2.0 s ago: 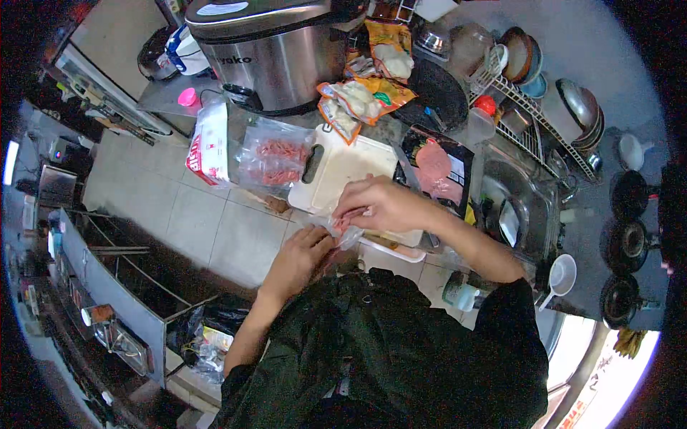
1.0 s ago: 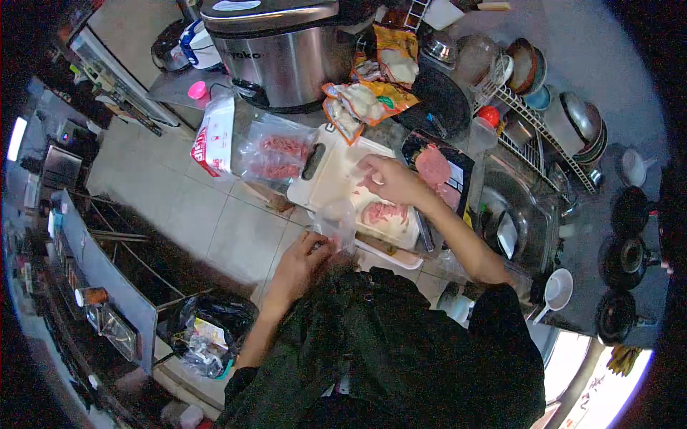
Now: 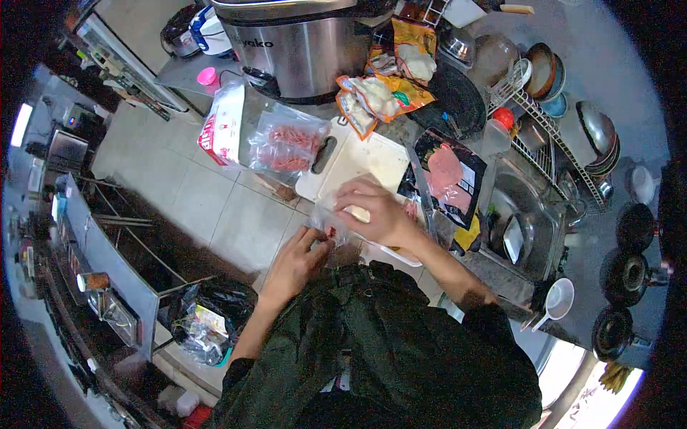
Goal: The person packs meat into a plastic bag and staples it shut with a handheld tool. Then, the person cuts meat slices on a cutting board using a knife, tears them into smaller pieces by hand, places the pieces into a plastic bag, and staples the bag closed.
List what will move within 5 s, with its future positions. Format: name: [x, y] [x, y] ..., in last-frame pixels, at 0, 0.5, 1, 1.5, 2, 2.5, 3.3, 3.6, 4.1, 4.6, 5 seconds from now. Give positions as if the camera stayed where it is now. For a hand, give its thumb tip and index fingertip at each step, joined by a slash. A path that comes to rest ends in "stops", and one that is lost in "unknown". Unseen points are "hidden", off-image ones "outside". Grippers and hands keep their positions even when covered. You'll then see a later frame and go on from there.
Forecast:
clear plastic bag: [331, 223] [342, 230] [380, 263] [388, 330] [402, 291] [411, 259] [412, 285] [412, 283] [401, 271] [404, 291] [431, 290]
handful of pink meat pieces: [330, 233] [338, 258] [353, 298] [378, 364] [442, 314] [434, 302] [440, 307] [399, 335] [400, 334] [402, 332] [442, 299]
left hand: [320, 261]/[330, 244] [320, 267]/[325, 250] [326, 285]/[329, 281] [360, 320]/[357, 297] [391, 262]/[391, 238] [357, 312]/[418, 292] [352, 353]/[365, 350] [364, 348]/[368, 302] [386, 260]/[368, 256] [351, 289]/[331, 215] [447, 283]/[457, 276]
right hand: [343, 215]/[341, 207] [375, 225]/[371, 213] [433, 258]/[428, 237] [451, 286]/[448, 289] [449, 268]/[446, 256] [453, 251]/[444, 239] [444, 253]/[438, 241] [443, 253]/[440, 248] [434, 256]/[439, 236] [446, 259]/[451, 256] [422, 289]/[440, 269]

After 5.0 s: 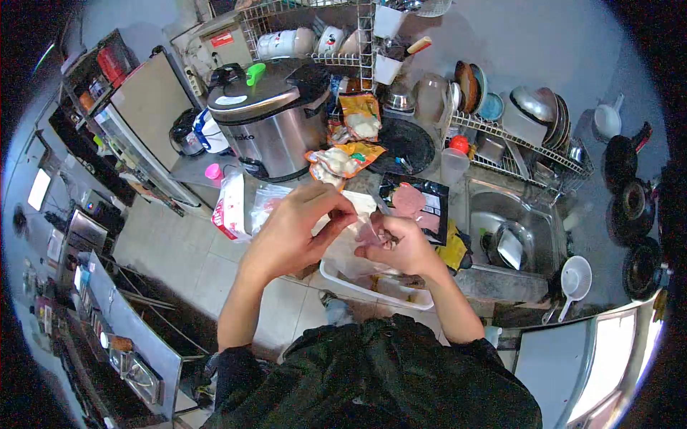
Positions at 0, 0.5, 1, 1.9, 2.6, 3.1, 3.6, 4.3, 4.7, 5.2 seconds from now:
clear plastic bag: [352, 245] [356, 218] [375, 194] [362, 256] [372, 256] [371, 254] [358, 252] [351, 250] [344, 244] [332, 226]
handful of pink meat pieces: [365, 251] [374, 224] [401, 203] [359, 230] [359, 238] [359, 244] [352, 240] [351, 241] [345, 239] [332, 221]
left hand: [347, 225]/[346, 214] [337, 235]/[315, 184] [343, 201]/[342, 193] [343, 227]/[340, 220] [318, 233]/[309, 222] [319, 236]/[316, 227] [330, 254]/[325, 217] [336, 242]/[328, 225] [324, 236]/[321, 232] [312, 218]/[314, 217]
right hand: [356, 255]/[368, 240] [369, 231]/[365, 226] [397, 225]/[396, 193] [383, 223]/[379, 202] [395, 215]/[385, 206] [397, 230]/[383, 209] [385, 220]/[381, 208] [381, 219]/[376, 218] [371, 218]/[368, 217] [357, 206]/[356, 204]

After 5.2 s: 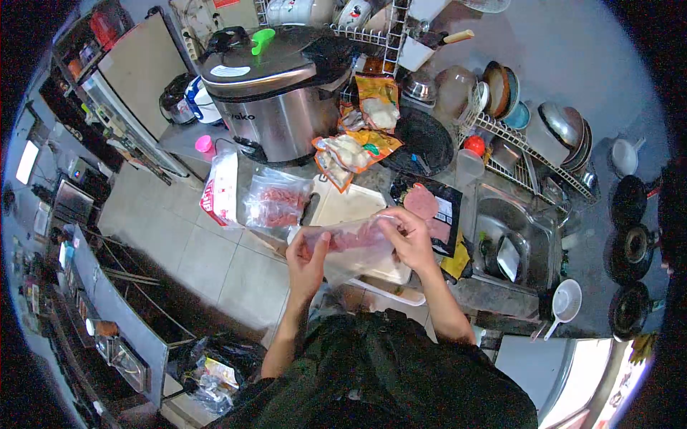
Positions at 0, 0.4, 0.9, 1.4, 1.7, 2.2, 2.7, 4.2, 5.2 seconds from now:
clear plastic bag: [348, 245] [331, 205] [338, 194] [334, 196] [328, 194] [348, 214] [381, 250] [390, 272] [371, 274]
small blue and metal stapler: [420, 163] [420, 163] [420, 163] [417, 164] [416, 161] [392, 184] [400, 235] [403, 253] [401, 265]
handful of pink meat pieces: [348, 239] [333, 204] [338, 194] [332, 193] [324, 192] [346, 208] hidden hidden [370, 266]
left hand: [325, 234]/[327, 231] [300, 200]/[302, 202] [300, 186]/[303, 187] [312, 193]/[313, 191] [308, 187]/[308, 184] [325, 197]/[324, 191] [365, 233]/[369, 225] [385, 255]/[393, 247] [348, 248]/[351, 243]
right hand: [378, 225]/[377, 220] [364, 189]/[361, 187] [375, 179]/[373, 180] [410, 161]/[425, 154] [410, 159]/[425, 154] [386, 203]/[380, 163] [395, 259]/[390, 220] [392, 269]/[397, 247] [394, 282]/[396, 254]

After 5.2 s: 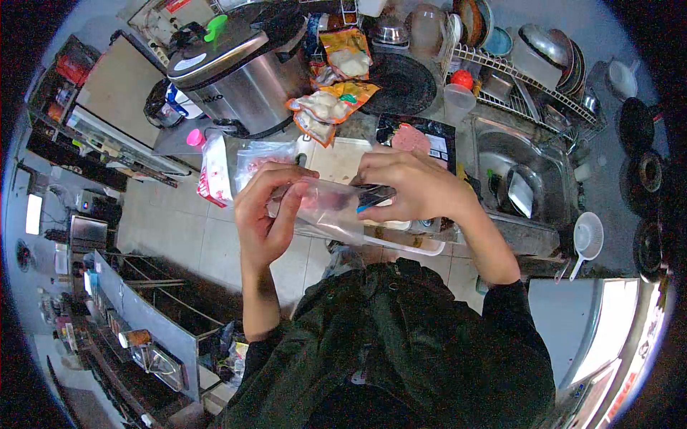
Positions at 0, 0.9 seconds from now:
clear plastic bag: [331, 208] [312, 185]
small blue and metal stapler: [375, 198] [388, 153]
handful of pink meat pieces: [327, 199] [314, 183]
left hand: [300, 184]/[301, 178] [272, 163]/[275, 162]
right hand: [368, 217]/[366, 187] [380, 167]/[382, 148]

